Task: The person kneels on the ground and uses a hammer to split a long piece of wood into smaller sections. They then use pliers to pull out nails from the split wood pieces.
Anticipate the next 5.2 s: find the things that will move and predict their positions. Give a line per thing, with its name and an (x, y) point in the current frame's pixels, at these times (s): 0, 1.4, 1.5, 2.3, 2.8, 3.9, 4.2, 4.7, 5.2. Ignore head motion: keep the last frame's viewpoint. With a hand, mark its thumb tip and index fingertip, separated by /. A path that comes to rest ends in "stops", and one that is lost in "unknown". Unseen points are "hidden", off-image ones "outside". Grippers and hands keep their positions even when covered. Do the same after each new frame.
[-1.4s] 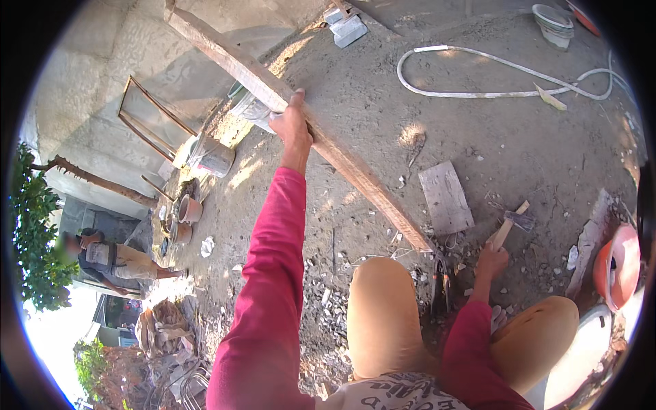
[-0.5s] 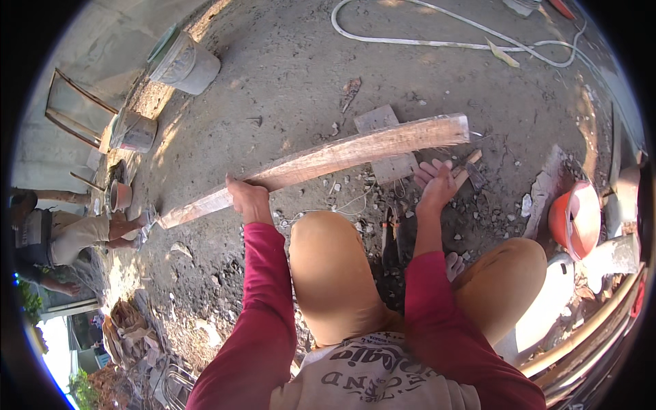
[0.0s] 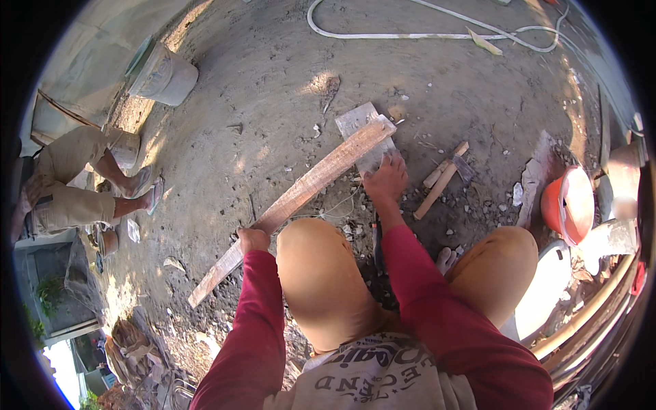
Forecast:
long wooden beam: (287, 205) (300, 177) (302, 177) (315, 172) (323, 171) (329, 166) stops
wooden-handled hatchet hammer: (443, 182) (443, 182) (443, 182) (443, 182) (443, 182) (453, 170) (431, 80) (406, 90) (398, 83)
flat rectangular wooden block: (369, 146) (378, 142) (379, 143) (396, 129) (403, 128) (389, 137) stops
left hand: (260, 234)/(253, 234) (307, 190)/(294, 169) (306, 190)/(294, 169) (313, 184)/(309, 162) (336, 186)/(312, 165) (339, 177)/(317, 156) stops
right hand: (369, 172)/(387, 154) (373, 183)/(399, 154) (373, 182)/(399, 154) (395, 157)/(405, 150) (402, 158)/(408, 151) (449, 167)/(447, 169) (448, 90)/(448, 88) (446, 110)/(438, 84) (440, 106)/(432, 78)

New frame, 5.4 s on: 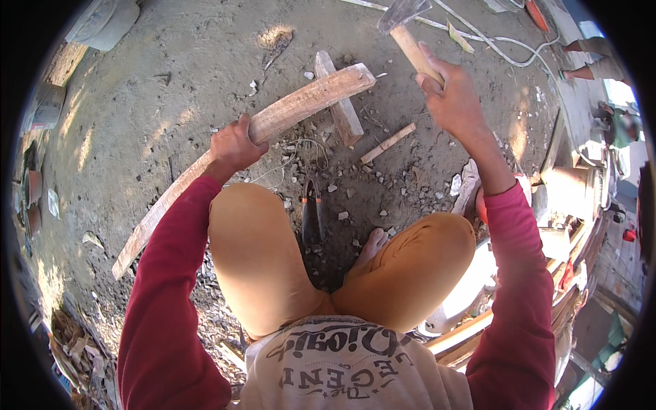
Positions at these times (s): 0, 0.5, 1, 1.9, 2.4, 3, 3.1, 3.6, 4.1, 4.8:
long wooden beam: (254, 130) (253, 130) (243, 132) (249, 131) (250, 127) (242, 128) (244, 130) (241, 132) (226, 125) (253, 132)
wooden-handled hatchet hammer: (410, 46) (419, 27) (467, 29) (400, 63) (431, 103) (442, 153) (441, 153) (394, 159) stops
flat rectangular wooden block: (341, 106) (341, 106) (341, 106) (341, 106) (341, 106) (341, 106) (341, 106) (341, 106) (319, 112) (347, 111)
left hand: (263, 146)/(243, 116) (261, 146)/(242, 117) (255, 146)/(237, 120) (260, 145)/(242, 119) (252, 143)/(247, 106) (244, 144)/(246, 126) (248, 148)/(252, 134) (237, 153)/(249, 134) (225, 145)/(228, 112) (261, 152)/(247, 112)
right hand: (423, 74)/(424, 42) (431, 63)/(434, 30) (451, 46)/(464, 13) (400, 111)/(397, 74) (424, 132)/(433, 106) (430, 175)/(438, 158) (430, 175)/(435, 159) (390, 179)/(397, 173) (297, 150)/(292, 122) (332, 155)/(339, 130)

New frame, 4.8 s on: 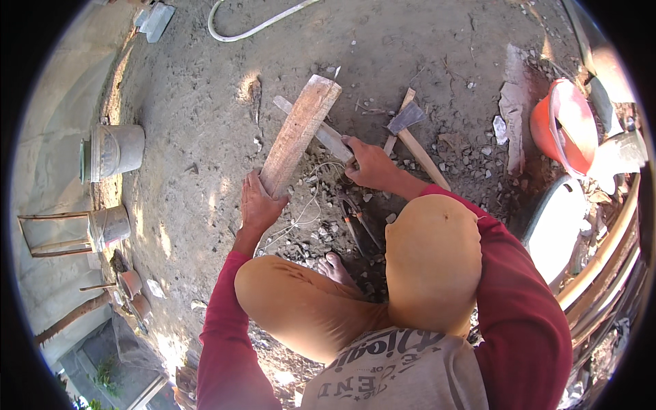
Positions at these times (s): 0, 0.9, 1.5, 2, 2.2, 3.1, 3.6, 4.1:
long wooden beam: (273, 182) (286, 163) (286, 162) (284, 164) (286, 163) (288, 163) (288, 162) (284, 167)
wooden-handled hatchet hammer: (413, 145) (413, 145) (408, 140) (400, 127) (410, 38) (399, 32) (383, 43) (374, 86)
left hand: (288, 195)/(258, 170) (302, 172)/(276, 159) (302, 174)/(290, 163) (299, 172)/(281, 162) stops
right hand: (352, 167)/(346, 140) (351, 165)/(346, 134) (408, 159)/(420, 155) (404, 131)/(394, 131) (412, 56)/(403, 36) (394, 73)/(386, 52) (392, 70)/(385, 46) (386, 98)/(380, 76)

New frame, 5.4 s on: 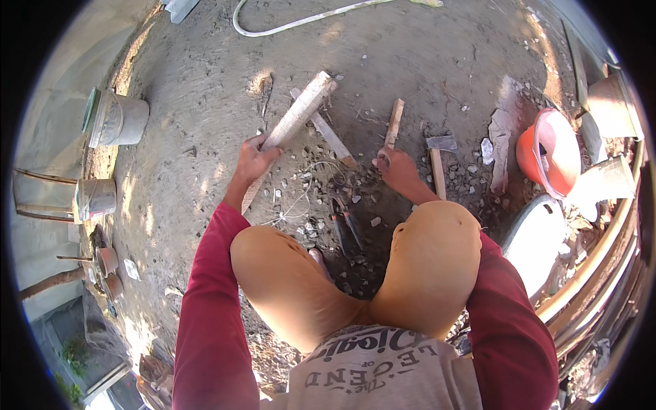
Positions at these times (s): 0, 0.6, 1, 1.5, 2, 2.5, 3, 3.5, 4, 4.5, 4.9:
long wooden beam: (269, 150) (212, 167) (223, 177) stops
wooden-handled hatchet hammer: (438, 165) (438, 165) (438, 165) (438, 165) (438, 165) (438, 165) (434, 161) (426, 146) (385, 82) (380, 65) (384, 77)
flat rectangular wooden block: (323, 127) (323, 127) (323, 125) (356, 131) (363, 132) stops
short wooden stick: (393, 131) (424, 147) (404, 136) (402, 126) (389, 135) (367, 141) (364, 104) stops
left hand: (275, 152)/(271, 145) (216, 137)/(215, 140) (339, 125)/(314, 139) (343, 144)/(338, 124) (336, 125)/(334, 101) (338, 154)/(335, 141) (357, 127)/(348, 123) (366, 126)/(357, 113) (365, 128)/(363, 119) (368, 126)/(362, 112) (371, 127)/(363, 114)
right hand: (376, 162)/(379, 157) (428, 185)/(433, 165) (408, 172)/(406, 152) (413, 164)/(401, 154) (408, 165)/(401, 152) (404, 123)/(397, 127) (433, 185)/(445, 180) (432, 166)/(425, 169) (404, 127)/(407, 101) (412, 108)/(418, 81) (409, 123)/(413, 99)

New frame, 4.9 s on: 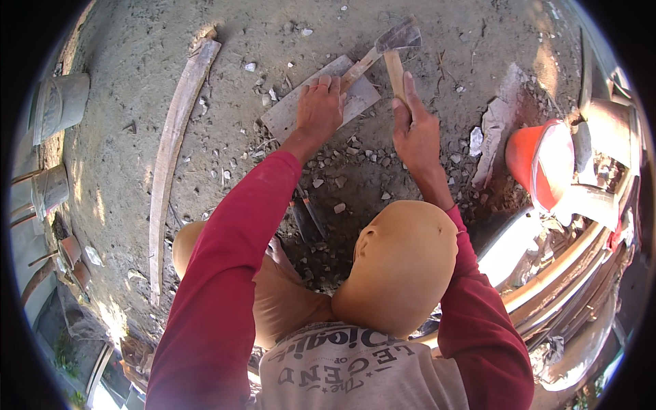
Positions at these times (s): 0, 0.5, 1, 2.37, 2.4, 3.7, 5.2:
wooden-handled hatchet hammer: (395, 68) (373, 64) (395, 57) (434, 142) (434, 145) (431, 125) (348, 112)
short wooden stick: (347, 78) (345, 77) (345, 76) (326, 59) (326, 63) (348, 76) (309, 104)
left hand: (344, 96)/(335, 78) (343, 96)/(336, 79) (342, 94)/(335, 76) (335, 74)/(329, 83) (337, 77)/(331, 86) (345, 90)/(335, 79) (304, 109)/(287, 124)
right hand: (396, 104)/(408, 75) (390, 102)/(400, 71) (404, 89)/(421, 56) (415, 154)/(431, 131) (414, 156)/(430, 134) (412, 142)/(425, 118) (366, 127)/(363, 94)

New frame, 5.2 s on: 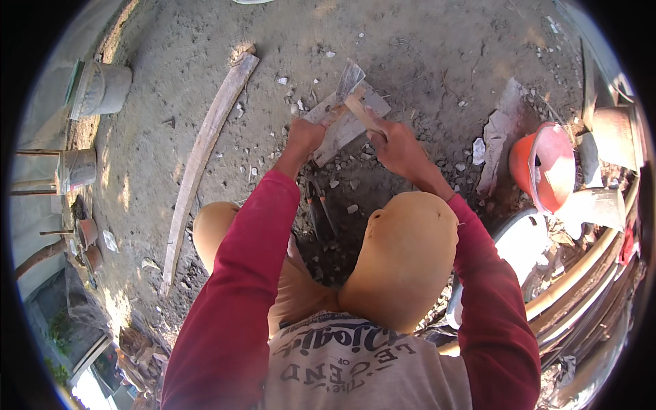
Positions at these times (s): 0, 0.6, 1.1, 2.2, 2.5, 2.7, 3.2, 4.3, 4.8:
wooden-handled hatchet hammer: (358, 108) (383, 68) (363, 116) (407, 150) stops
short wooden stick: (332, 116) (337, 113) (333, 116) (288, 77) (226, 59) (204, 97) (172, 101) (188, 53) (175, 94)
black and orange pliers: (319, 208) (319, 208) (319, 208) (319, 208) (319, 208) (319, 208) (331, 192) (358, 150) (245, 134)
left hand: (327, 120)/(313, 132) (337, 118)/(313, 129) (333, 120)/(312, 126) (321, 75)/(313, 72) (226, 36)/(241, 40) (175, 68)/(213, 62) (146, 92)/(176, 79) (170, 57)/(199, 65) (149, 68)/(187, 75)
right hand: (376, 130)/(374, 103) (384, 112)/(387, 83) (377, 141)/(376, 123) (360, 103)/(346, 101) (346, 166)/(350, 165) (324, 220)/(315, 202) (336, 209)/(326, 191) (339, 113)/(342, 80) (309, 165)/(291, 133)

